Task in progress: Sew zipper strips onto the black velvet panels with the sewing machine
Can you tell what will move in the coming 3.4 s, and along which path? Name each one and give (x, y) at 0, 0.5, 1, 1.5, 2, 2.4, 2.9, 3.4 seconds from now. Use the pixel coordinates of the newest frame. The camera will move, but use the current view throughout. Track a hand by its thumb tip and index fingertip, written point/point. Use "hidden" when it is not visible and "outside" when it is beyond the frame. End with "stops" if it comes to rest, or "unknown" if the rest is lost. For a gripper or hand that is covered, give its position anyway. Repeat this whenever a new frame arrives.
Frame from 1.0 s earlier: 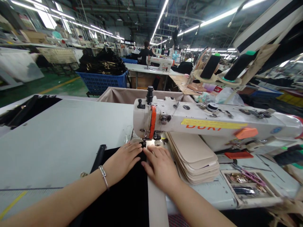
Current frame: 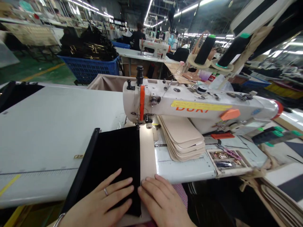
black velvet panel with zipper strip: (113, 165) (112, 163) (110, 150) (112, 142) (114, 134) (115, 127) (116, 118) (117, 109)
beige rounded panel: (148, 163) (148, 163) (147, 159) (145, 146) (145, 141) (145, 135) (145, 131) (145, 128)
left hand: (123, 208)/(133, 206) (127, 192)/(138, 186) (132, 163)/(143, 153) (129, 171)/(139, 167) (125, 168)/(137, 168) (127, 155)/(137, 155) (127, 140)/(137, 140) (130, 130)/(137, 130)
right hand: (140, 212)/(139, 190) (141, 199)/(137, 201) (138, 192)/(135, 187) (137, 177)/(134, 169) (146, 170)/(138, 163) (149, 159)/(139, 154) (148, 149)/(140, 140) (144, 140)/(140, 131)

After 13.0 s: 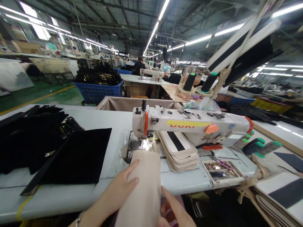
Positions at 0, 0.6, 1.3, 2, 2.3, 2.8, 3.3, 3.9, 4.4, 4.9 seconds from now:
black velvet panel with zipper strip: (76, 158) (76, 158) (76, 158) (89, 173) (112, 187) (118, 184) (121, 186) (121, 186) (120, 176) (118, 176)
beige rounded panel: (143, 189) (143, 184) (141, 181) (141, 180) (147, 186) (150, 185) (151, 187) (151, 187) (150, 172) (150, 176)
left hand: (137, 177)/(140, 160) (140, 164)/(145, 153) (140, 160)/(144, 151) (101, 131)/(100, 127) (133, 146)/(134, 148) (136, 144)/(135, 146) (138, 149)/(140, 148) (137, 152)/(142, 148) (121, 217)/(139, 212) (119, 217)/(134, 216)
right hand: (161, 213)/(162, 186) (159, 183)/(156, 169) (158, 177)/(153, 166) (143, 155)/(140, 147) (144, 155)/(141, 147) (141, 156)/(141, 146) (142, 157)/(140, 148) (142, 156)/(141, 146) (143, 219)/(143, 194) (144, 219)/(142, 203)

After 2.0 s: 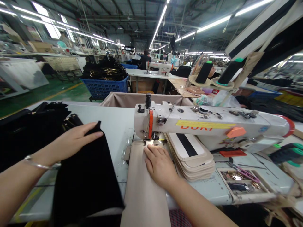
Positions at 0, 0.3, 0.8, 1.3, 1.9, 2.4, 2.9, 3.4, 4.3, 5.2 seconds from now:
black velvet panel with zipper strip: (88, 177) (113, 194) (119, 191) (122, 194) (122, 194) (122, 180) (119, 180) (120, 169) (124, 150) (125, 129)
beige rounded panel: (144, 189) (152, 197) (156, 197) (156, 199) (156, 198) (155, 180) (155, 184) (155, 180) (153, 157) (151, 145)
left hand: (100, 131)/(100, 126) (136, 148)/(137, 149) (140, 144)/(139, 147) (142, 151)/(144, 150) (141, 155)/(146, 149) outside outside (135, 195)/(151, 183) (135, 181)/(146, 181) (140, 150)/(145, 151)
right hand: (147, 159)/(144, 149) (148, 159)/(145, 149) (146, 160)/(145, 148) (146, 162)/(144, 151) (147, 159)/(146, 149) outside/(146, 210) outside/(145, 221) (151, 211)/(145, 215) (149, 187)/(144, 179) (148, 160)/(146, 151)

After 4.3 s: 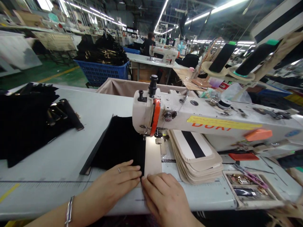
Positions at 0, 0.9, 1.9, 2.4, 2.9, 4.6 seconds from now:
black velvet panel with zipper strip: (119, 145) (121, 121) (120, 117) (120, 114) hidden hidden
beige rounded panel: (153, 156) (151, 141) (155, 138) (153, 140) hidden hidden
beige panel with black stripe on one side: (194, 146) (194, 146) (194, 146) (194, 146) (190, 142) (143, 191)
left hand: (130, 184)/(143, 184) (138, 146)/(143, 147) (137, 139)/(143, 141) (139, 136)/(142, 135) (125, 141)/(128, 132) (142, 168)/(148, 156)
right hand: (146, 191)/(141, 181) (146, 158)/(144, 148) (147, 153)/(145, 144) (151, 153)/(145, 148) (185, 158)/(194, 139) unknown

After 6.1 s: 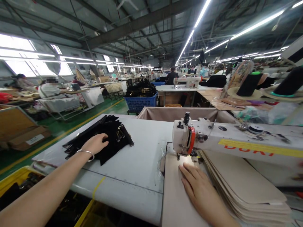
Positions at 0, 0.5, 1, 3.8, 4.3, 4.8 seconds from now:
beige panel with black stripe on one side: (179, 194) (179, 194) (179, 194) (182, 210) (198, 223) (198, 225)
black velvet panel with zipper strip: hidden hidden hidden (130, 191) (161, 200) (162, 199)
pile of black velvet panels: (97, 134) (97, 137) (101, 137) (107, 139) stops
left hand: (109, 143)/(108, 138) (104, 150)/(105, 139) (100, 154)/(105, 137) (156, 153)/(152, 155) (174, 160)/(174, 161) (176, 159)/(175, 159)
right hand: (186, 181)/(181, 168) (185, 182)/(180, 168) (184, 182)/(181, 169) (186, 176)/(181, 166) (182, 175)/(181, 162) (181, 176)/(181, 162)

